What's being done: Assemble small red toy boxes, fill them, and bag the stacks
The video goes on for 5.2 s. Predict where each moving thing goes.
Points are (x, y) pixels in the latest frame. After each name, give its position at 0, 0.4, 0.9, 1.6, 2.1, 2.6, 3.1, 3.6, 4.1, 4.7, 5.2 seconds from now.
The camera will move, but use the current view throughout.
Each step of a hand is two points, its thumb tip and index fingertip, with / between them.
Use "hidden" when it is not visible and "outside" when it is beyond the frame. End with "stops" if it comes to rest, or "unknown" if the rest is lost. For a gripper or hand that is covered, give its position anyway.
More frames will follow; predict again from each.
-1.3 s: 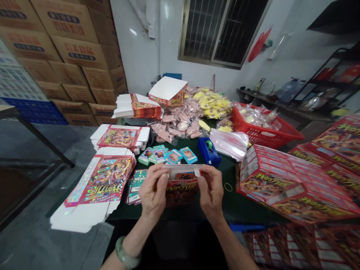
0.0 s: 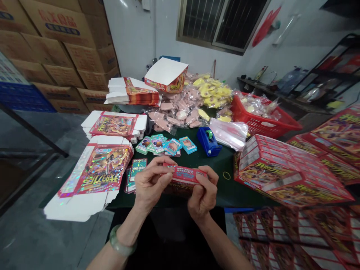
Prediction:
small red toy box: (182, 181) (181, 173) (181, 172) (181, 173) (180, 171) (179, 171) (185, 170) (209, 146) (237, 117) (322, 125) (319, 110)
left hand: (171, 176)/(173, 173) (178, 177)/(175, 170) (178, 176)/(177, 171) (177, 175)/(176, 171) (178, 173)/(176, 169) (177, 174)/(170, 164) (176, 176)/(187, 163) unknown
right hand: (201, 185)/(198, 176) (211, 169)/(209, 157) (217, 138)/(218, 139) (217, 145)/(217, 145) (213, 159)/(210, 161) (187, 170)/(203, 157) (185, 169)/(199, 157) (277, 179)/(281, 168) (272, 168)/(282, 162) (284, 173)/(288, 165) (289, 166)/(291, 157)

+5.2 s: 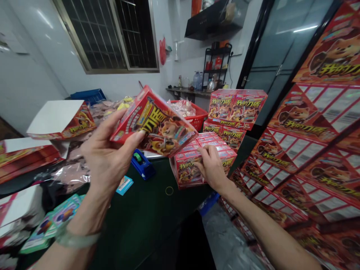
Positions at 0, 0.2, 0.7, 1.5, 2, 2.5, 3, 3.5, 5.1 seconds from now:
small red toy box: (156, 125) (169, 160) (158, 175) (179, 142) (186, 140) (188, 148) hidden hidden hidden
stack of red toy boxes: (202, 159) (202, 159) (202, 159) (202, 159) (202, 159) (204, 159) (203, 159) (201, 161) (183, 177)
left hand: (145, 136)/(129, 113) (154, 168)/(146, 146) (143, 180)/(136, 163) (174, 141)/(171, 128) (181, 140)/(180, 127) (196, 158)/(189, 141) (197, 169)/(191, 143) (197, 173)/(194, 146) (153, 211)/(161, 192)
right hand: (197, 161)/(194, 153) (200, 158)/(195, 153) (192, 165)/(188, 156) (194, 173)/(191, 157) (193, 171)/(201, 130) (192, 170)/(191, 145) (207, 138)/(204, 125) (204, 141)/(204, 141) (206, 188)/(197, 152)

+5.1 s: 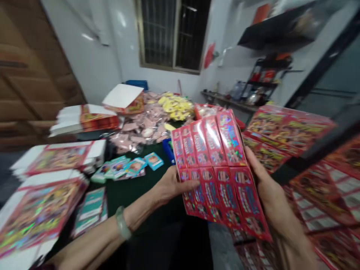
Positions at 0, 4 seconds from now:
stack of red toy boxes: (217, 171) (144, 191)
left hand: (198, 184)/(199, 174) (185, 138)/(185, 136)
right hand: (254, 180)/(244, 152) (193, 143)/(193, 145)

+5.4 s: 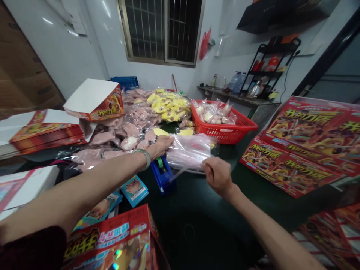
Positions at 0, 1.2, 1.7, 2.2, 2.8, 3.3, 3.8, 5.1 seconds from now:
clear plastic bag: (190, 156) (199, 182) (245, 218) outside hidden hidden hidden hidden
left hand: (176, 137)/(175, 138) (187, 164)/(188, 157) (189, 161)/(188, 156) (189, 156)/(188, 148) unknown
right hand: (202, 166)/(201, 166) (205, 197)/(203, 202) unknown

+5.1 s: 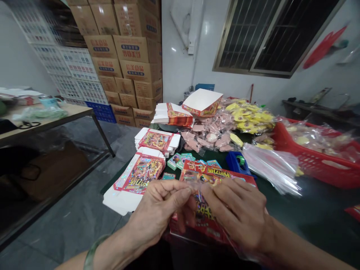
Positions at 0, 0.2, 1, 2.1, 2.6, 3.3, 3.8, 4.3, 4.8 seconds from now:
clear plastic bag: (202, 218) (204, 218) (213, 234) (217, 238) (228, 231) (229, 251) (241, 265) (219, 218) (219, 207)
left hand: (195, 191)/(197, 204) (197, 191)/(201, 198) (203, 195)/(205, 205) (209, 188)/(207, 202) (206, 180)/(203, 191) (207, 181)/(202, 188) (209, 182)/(202, 186) unknown
right hand: (212, 203)/(199, 193) (206, 192)/(197, 188) (210, 184)/(207, 190) (224, 177)/(229, 186) unknown

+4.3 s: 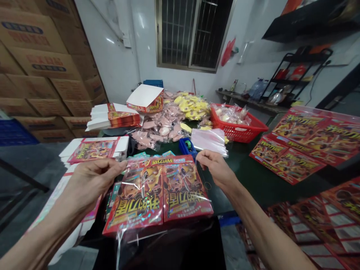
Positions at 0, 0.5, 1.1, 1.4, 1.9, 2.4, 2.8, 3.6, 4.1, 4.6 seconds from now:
stack of red toy boxes: (162, 193) (161, 192) (161, 194) (163, 196) (162, 194) (162, 193) (162, 194) (163, 214) (168, 224) (164, 240)
clear plastic bag: (162, 206) (162, 197) (163, 199) (166, 200) (165, 198) (166, 198) (161, 199) (165, 220) (163, 234) (167, 237)
right hand: (197, 157)/(201, 164) (189, 153)/(195, 158) (186, 154)/(194, 159) (188, 156)/(191, 158) (189, 158)/(193, 161) (188, 158)/(193, 162) (180, 145)/(187, 150) (177, 174)/(179, 178) (178, 187)/(174, 173) (105, 213)/(127, 196)

